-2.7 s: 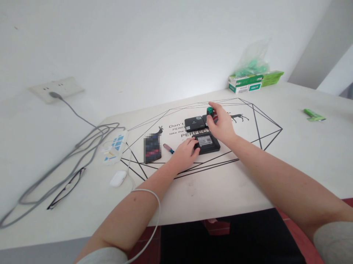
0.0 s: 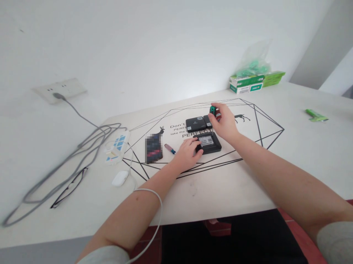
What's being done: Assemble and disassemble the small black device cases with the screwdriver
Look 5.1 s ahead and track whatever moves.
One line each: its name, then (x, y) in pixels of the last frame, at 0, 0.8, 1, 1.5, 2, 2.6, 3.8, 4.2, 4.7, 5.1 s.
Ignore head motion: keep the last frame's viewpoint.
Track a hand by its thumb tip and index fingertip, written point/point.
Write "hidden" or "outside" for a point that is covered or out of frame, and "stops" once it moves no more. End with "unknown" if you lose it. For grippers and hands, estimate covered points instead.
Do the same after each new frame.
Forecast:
green and black screwdriver: (213, 114) (213, 115) (212, 115) (213, 114) (215, 112) (207, 117) hidden (230, 132) stops
small red and blue screwdriver: (171, 150) (171, 150) (171, 150) (171, 150) (171, 150) (171, 150) (167, 146) (179, 158) (173, 161) (175, 140)
right hand: (210, 115)/(210, 105) (213, 113)/(210, 105) (207, 117)/(208, 106) (211, 115)/(210, 104) (212, 114)/(211, 103) (204, 118)/(205, 105) (220, 128)/(221, 123) (191, 152)/(190, 142) (196, 159)/(191, 139) (195, 166)/(191, 147)

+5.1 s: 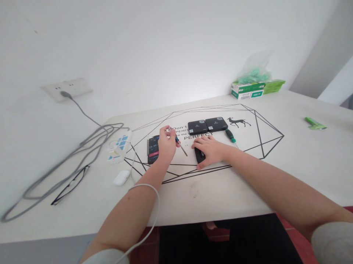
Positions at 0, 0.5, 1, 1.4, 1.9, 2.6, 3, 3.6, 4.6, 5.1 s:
small red and blue screwdriver: (178, 142) (180, 137) (181, 136) (180, 136) (181, 136) (181, 135) (181, 135) (181, 134) (184, 135) (184, 134)
left hand: (173, 129)/(169, 127) (181, 132)/(169, 125) (181, 132)/(169, 125) (179, 131)/(167, 125) (181, 133)/(169, 126) (187, 137)/(168, 124) (186, 136)/(169, 124) (187, 137)/(170, 123) (188, 138)/(175, 122) (188, 137)/(176, 121)
right hand: (196, 168)/(193, 150) (194, 167)/(191, 148) (196, 167)/(195, 153) (194, 161)/(192, 151) (194, 156)/(192, 152) (194, 153)/(191, 152) (194, 157)/(191, 152) (198, 167)/(191, 152) stops

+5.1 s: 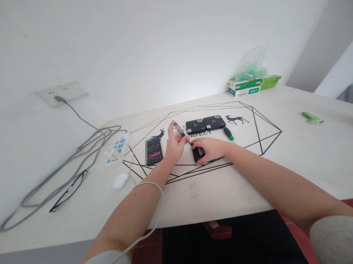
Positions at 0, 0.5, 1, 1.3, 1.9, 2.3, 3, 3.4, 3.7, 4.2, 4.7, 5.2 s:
small red and blue screwdriver: (182, 134) (182, 134) (180, 135) (176, 138) (177, 142) (177, 142) (179, 143) (180, 143) (182, 144) (176, 150) (173, 152) (174, 147)
left hand: (186, 137)/(173, 121) (187, 137)/(173, 123) (186, 136)/(171, 125) (179, 134)/(167, 129) (178, 139)/(168, 135) (180, 138)/(171, 136) (181, 140)/(174, 136) (182, 140)/(175, 137) (186, 142)/(179, 137) (179, 144)/(177, 138) (179, 147)/(180, 140) (201, 165)/(199, 142)
right hand: (198, 166)/(192, 152) (197, 166)/(192, 152) (198, 166)/(190, 150) (201, 170)/(190, 148) (203, 168)/(189, 147) (203, 168)/(188, 147) (204, 168)/(189, 148) (204, 167)/(188, 149) (204, 168)/(188, 148) (200, 166)/(189, 147) (200, 163)/(189, 148) (200, 162)/(191, 148)

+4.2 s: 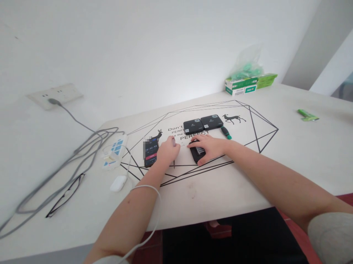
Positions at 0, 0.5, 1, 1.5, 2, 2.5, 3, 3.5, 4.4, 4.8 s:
black case cover with label: (203, 151) (203, 150) (202, 150) (203, 143) (203, 156) (205, 168) stops
black case shell: hidden hidden hidden (203, 153) (196, 143) (197, 143) stops
left hand: (177, 144)/(175, 139) (177, 147)/(177, 141) (199, 165)/(197, 142) (197, 161)/(197, 151) (193, 152)/(192, 142) (197, 153)/(192, 141) (197, 153)/(190, 138) (198, 152)/(188, 130) (195, 151)/(187, 131) (195, 151)/(188, 131)
right hand: (199, 166)/(187, 148) (198, 163)/(187, 148) (198, 162)/(189, 148) (195, 147)/(187, 137) (211, 155)/(205, 147) (211, 162)/(211, 155) (191, 145)/(190, 144) (189, 143)/(188, 144) (190, 144)/(189, 146) (192, 144)/(190, 145)

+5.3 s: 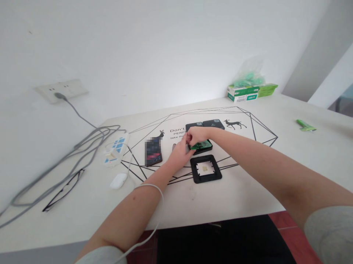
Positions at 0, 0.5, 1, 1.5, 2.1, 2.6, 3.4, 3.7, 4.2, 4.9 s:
green and black screwdriver: hidden hidden hidden hidden hidden (228, 126) (207, 138) (206, 139) (199, 138) (200, 139)
green circuit board: (200, 144) (202, 141) (221, 136) (217, 139) (217, 139) (221, 140) stops
left hand: (194, 149)/(190, 134) (189, 147)/(194, 140) (195, 151)/(194, 149) (196, 152)/(193, 153) (196, 154)/(196, 149) (202, 168)/(198, 165) (194, 167)/(197, 170) (195, 166)/(198, 168) (197, 163)/(196, 164) (197, 163)/(197, 165)
right hand: (193, 144)/(192, 146) (207, 134)/(211, 134) (222, 131)/(222, 123) (222, 132)/(220, 127) (226, 135)/(222, 130) (226, 128)/(227, 125) (199, 140)/(198, 131) (197, 140)/(198, 131) (197, 138)/(197, 130) (193, 142)/(198, 130)

